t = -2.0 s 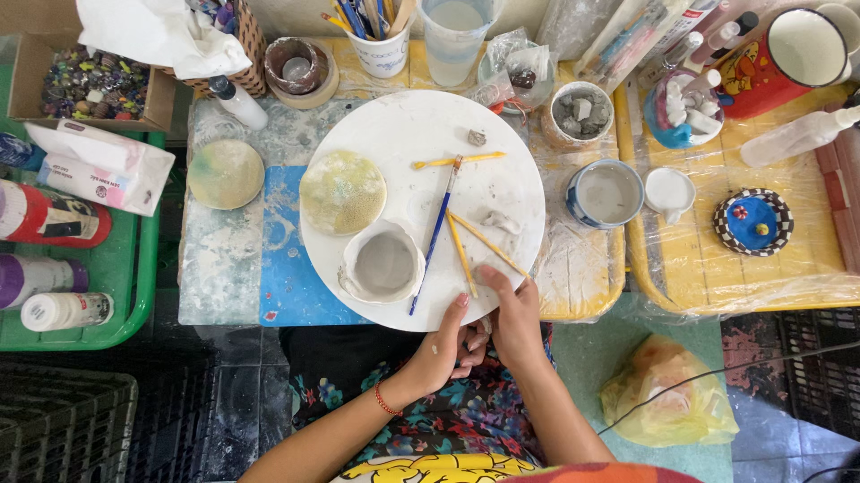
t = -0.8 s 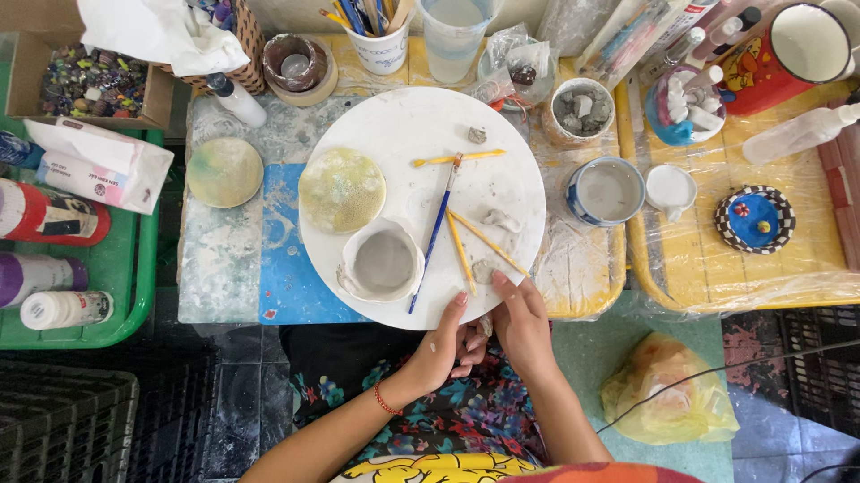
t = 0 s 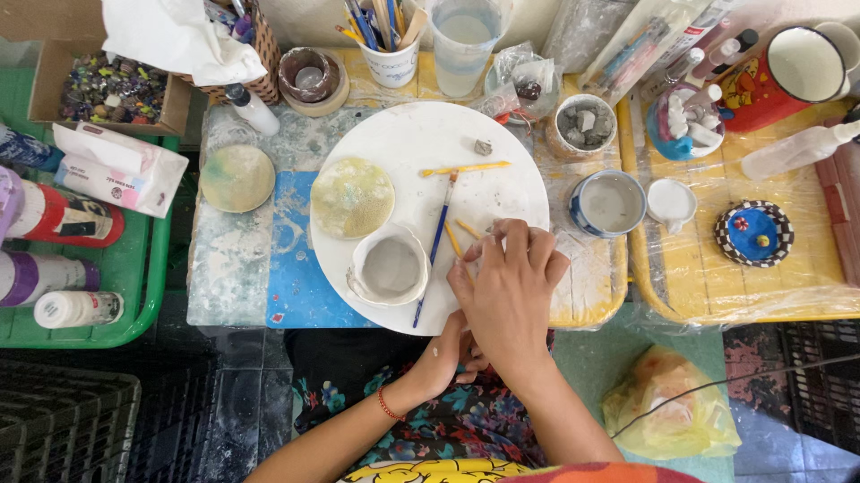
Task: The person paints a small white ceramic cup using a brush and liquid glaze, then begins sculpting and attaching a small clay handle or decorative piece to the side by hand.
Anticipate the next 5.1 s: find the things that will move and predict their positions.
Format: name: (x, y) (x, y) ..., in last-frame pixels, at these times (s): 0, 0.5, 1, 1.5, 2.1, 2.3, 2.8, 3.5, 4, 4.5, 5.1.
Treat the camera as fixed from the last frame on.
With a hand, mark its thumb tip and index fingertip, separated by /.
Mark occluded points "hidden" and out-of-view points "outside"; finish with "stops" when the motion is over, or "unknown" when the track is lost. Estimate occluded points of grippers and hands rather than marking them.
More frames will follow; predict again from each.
yellow sculpting tool: (470, 232) (470, 232) (470, 232) (470, 232) (493, 255) (509, 263) (539, 289) (524, 293) (528, 299) (526, 302) (533, 309)
yellow sculpting tool: (458, 254) (470, 268) (488, 248) (487, 207) stops
left hand: (464, 309)/(480, 346) (473, 310)/(479, 345) (472, 308)/(481, 343) (472, 309)/(481, 345) (472, 307)/(486, 343) (472, 308)/(481, 345) (470, 307)/(473, 343) (476, 302)/(492, 331) (475, 303)/(488, 343) (471, 300)/(487, 336) (475, 300)/(489, 336)
right hand: (455, 265)/(476, 256) (475, 252)/(496, 239) (471, 260)/(484, 252) (478, 190)/(486, 175) (500, 267)/(516, 253) (519, 273)/(529, 258) (546, 302)/(544, 290) (534, 307)/(536, 299) (533, 311)/(530, 301) (529, 318)/(529, 305) (544, 325)/(549, 312)

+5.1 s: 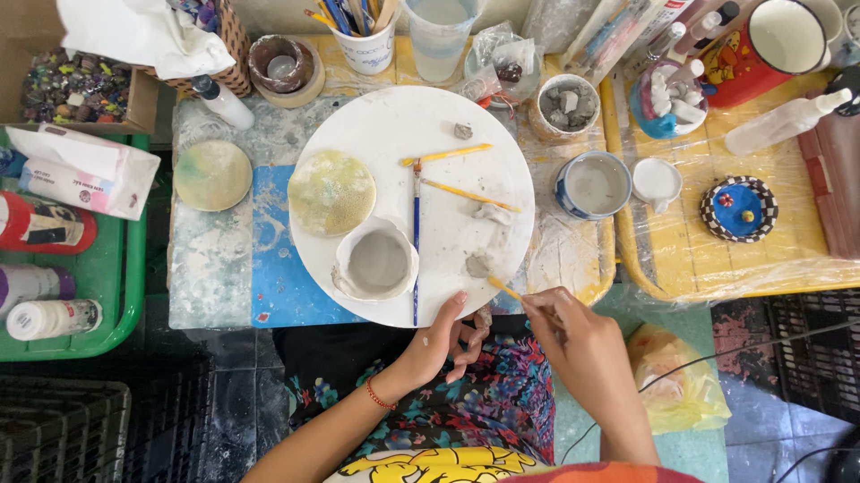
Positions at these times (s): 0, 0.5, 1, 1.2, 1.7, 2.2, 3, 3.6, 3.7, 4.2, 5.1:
yellow sculpting tool: (521, 299) (518, 299) (523, 299) (520, 308) (502, 295) (505, 304) (498, 304) (508, 316) (506, 317) (517, 302) (505, 307)
right hand: (533, 315)/(538, 302) (510, 300)/(518, 295) (522, 307)/(525, 298) (520, 315)/(525, 307) (498, 299)/(504, 291) (505, 313)/(513, 301) (502, 323)/(497, 299) (512, 326)/(518, 318) (506, 325)/(510, 313) (512, 307)/(516, 302) (499, 317)/(496, 298)

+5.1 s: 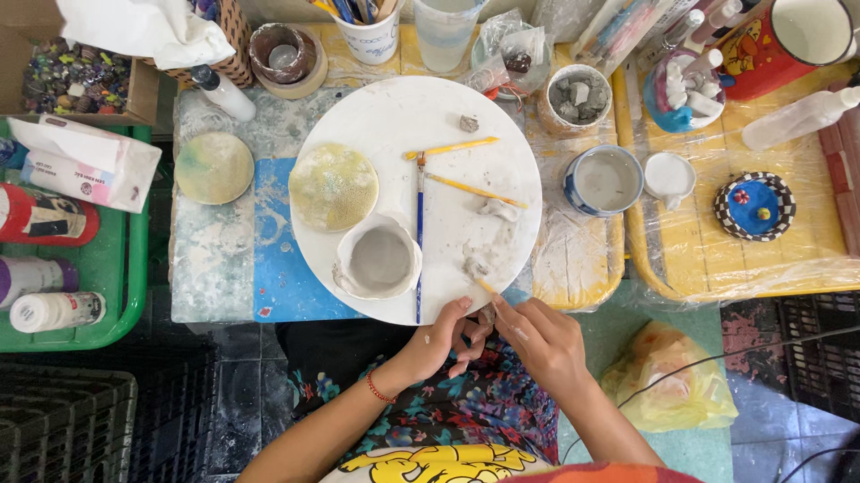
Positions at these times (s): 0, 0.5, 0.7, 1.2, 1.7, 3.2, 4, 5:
yellow sculpting tool: (507, 303) (516, 297) (516, 297) (524, 299) (632, 266) (504, 307) (534, 278) (520, 288)
small flattened piece of gray clay: (474, 267) (481, 265) (481, 263) (484, 263) (491, 252) (486, 257) stops
left hand: (465, 298)/(477, 335) (463, 297)/(479, 328) (463, 297)/(478, 329) (463, 297)/(476, 327) (483, 290)/(498, 327) (474, 294)/(493, 332) (475, 294)/(495, 323) (474, 294)/(492, 323)
right hand: (501, 314)/(498, 294) (515, 302)/(518, 296) (515, 299)/(518, 294) (523, 301)/(527, 301) (616, 267)/(619, 248) (490, 309)/(483, 263) (552, 278)/(554, 269) (518, 292)/(519, 284)

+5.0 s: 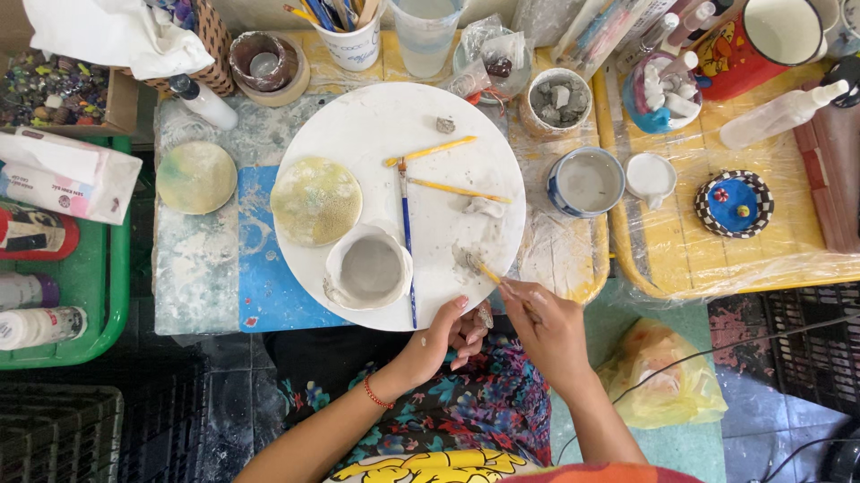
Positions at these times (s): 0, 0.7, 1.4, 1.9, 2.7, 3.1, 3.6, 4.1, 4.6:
right hand: (506, 294)/(506, 286) (512, 305)/(516, 295) (498, 314)/(496, 300) (502, 306)/(503, 292) (511, 307)/(513, 300) (501, 302)/(504, 295) (497, 299)/(500, 295) (505, 301)/(511, 299) (505, 298)/(513, 298)

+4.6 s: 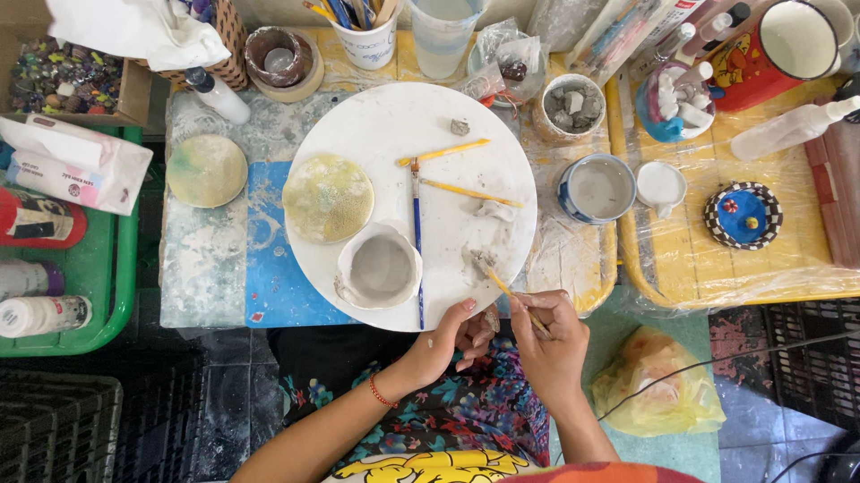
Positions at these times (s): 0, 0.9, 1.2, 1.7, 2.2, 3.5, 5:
yellow sculpting tool: (515, 299) (530, 307) (536, 294) (524, 289) (510, 293) (514, 281) (504, 308)
small flattened piece of gray clay: (482, 260) (482, 262) (481, 261) (480, 262) (477, 260) (468, 278) (471, 278)
left hand: (471, 299)/(482, 334) (469, 301)/(485, 331) (470, 300)/(487, 331) (468, 299)/(485, 332) (468, 297)/(484, 330) (451, 314)/(459, 341) (459, 312)/(463, 341)
right hand: (515, 302)/(524, 302) (530, 310)/(536, 309) (537, 299)/(545, 296) (525, 291)/(527, 295) (510, 300)/(514, 291) (524, 285)/(526, 283) (505, 319)/(508, 308)

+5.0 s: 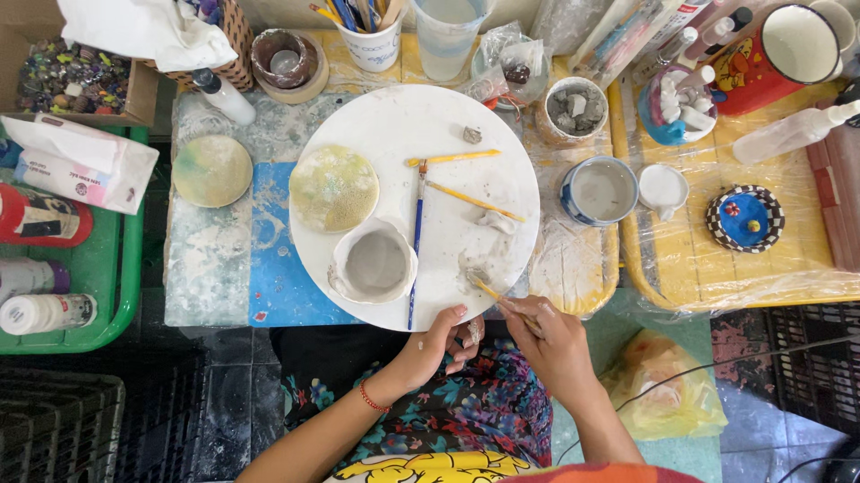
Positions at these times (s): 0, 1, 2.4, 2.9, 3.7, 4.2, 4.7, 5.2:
yellow sculpting tool: (508, 306) (513, 296) (510, 311) (504, 307) (508, 292) (513, 283) (512, 270) (519, 270)
small flattened piece of gray clay: (476, 275) (478, 272) (477, 272) (476, 270) (498, 244) (502, 237) stops
left hand: (463, 309)/(467, 339) (463, 305)/(469, 337) (462, 307)/(466, 337) (462, 305)/(466, 337) (463, 305)/(476, 331) (479, 304)/(477, 335) (465, 293)/(499, 323) (466, 293)/(504, 315)
right hand: (509, 316)/(512, 305) (522, 306)/(523, 304) (513, 328)/(521, 318) (504, 319)/(506, 304) (506, 314)/(511, 297) (511, 302)/(512, 280) (510, 297)/(512, 275) (515, 291)/(521, 279)

